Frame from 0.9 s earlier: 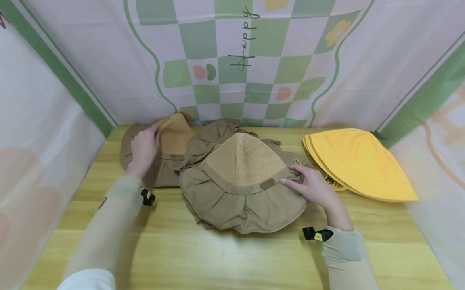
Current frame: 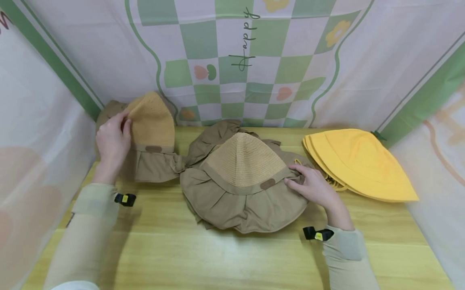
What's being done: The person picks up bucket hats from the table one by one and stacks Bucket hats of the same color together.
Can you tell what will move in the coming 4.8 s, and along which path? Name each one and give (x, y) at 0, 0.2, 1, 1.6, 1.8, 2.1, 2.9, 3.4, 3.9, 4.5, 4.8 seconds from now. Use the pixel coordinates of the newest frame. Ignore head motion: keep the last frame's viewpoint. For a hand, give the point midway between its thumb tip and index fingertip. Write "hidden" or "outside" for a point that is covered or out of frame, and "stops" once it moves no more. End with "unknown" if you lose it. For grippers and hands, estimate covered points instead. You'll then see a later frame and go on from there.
khaki bucket hat with woven crown: (147, 139) (142, 133) (186, 155) (224, 178) (232, 180) (242, 180) (245, 176) (247, 176) (246, 176) stops
left hand: (138, 115) (132, 107) (181, 119) (222, 142) (228, 144) (236, 144) (248, 147) (243, 143) (236, 145) (232, 152) (231, 152)
right hand: (296, 173) (296, 173) (296, 173) (296, 172) (295, 172) (296, 172) (299, 176) (295, 186) (297, 185) (298, 178) (297, 175)

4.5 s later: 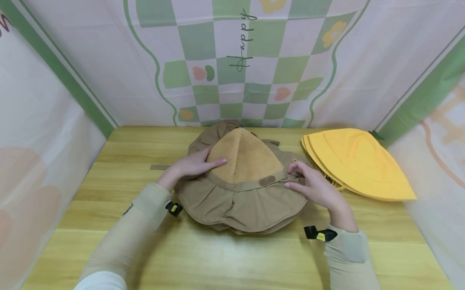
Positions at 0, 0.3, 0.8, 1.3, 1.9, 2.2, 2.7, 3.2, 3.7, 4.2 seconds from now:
khaki bucket hat with woven crown: (241, 177) (241, 177) (241, 178) (237, 180) (221, 178) (212, 178) (196, 174) (182, 174) (178, 177) (179, 178)
khaki bucket hat with woven crown: hidden hidden hidden hidden hidden (272, 206) (272, 206) (272, 206) (272, 206) (256, 187)
left hand: (231, 152) (230, 151) (231, 160) (225, 156) (208, 148) (199, 146) (183, 144) (172, 146) (169, 151) (170, 150)
right hand: (295, 178) (295, 175) (292, 175) (290, 175) (274, 174) (269, 176) (261, 174) (254, 177) (275, 190) (277, 190)

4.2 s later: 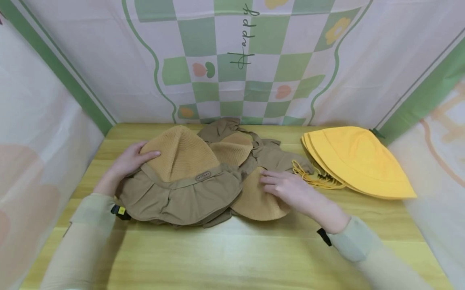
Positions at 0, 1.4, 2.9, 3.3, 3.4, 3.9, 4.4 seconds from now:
khaki bucket hat with woven crown: (259, 187) (283, 153) (224, 170) (202, 168) stops
left hand: (169, 149) (160, 144) (183, 143) (188, 151) (187, 153) (187, 161) (184, 164)
right hand: (279, 189) (320, 138) (243, 138) (226, 136) (222, 131) (213, 135) (239, 145)

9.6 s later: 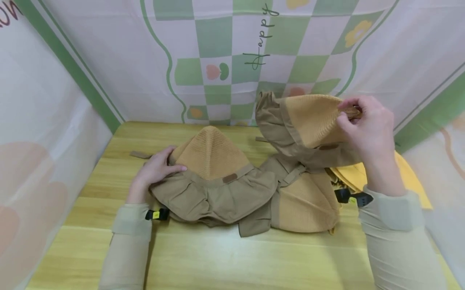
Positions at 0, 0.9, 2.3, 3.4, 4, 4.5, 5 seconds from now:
khaki bucket hat with woven crown: (309, 131) (301, 145) (244, 158) (222, 155) (209, 160) (208, 163) (210, 164)
left hand: (194, 158) (190, 151) (223, 158) (189, 147) (174, 149) (174, 158) (194, 146)
right hand: (352, 110) (333, 103) (268, 113) (273, 148) (256, 154) stops

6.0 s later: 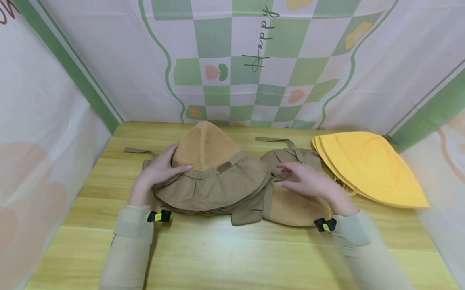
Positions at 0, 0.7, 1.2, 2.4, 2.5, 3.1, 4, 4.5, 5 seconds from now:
khaki bucket hat with woven crown and bow: (285, 191) (285, 191) (286, 179) (282, 171) (284, 170) (287, 169) (320, 163) (328, 164) (312, 162)
left hand: (195, 153) (191, 154) (187, 155) stops
right hand: (287, 176) (316, 197) (321, 184) (325, 158) (323, 159) (330, 156) (363, 136) (369, 131) (356, 122)

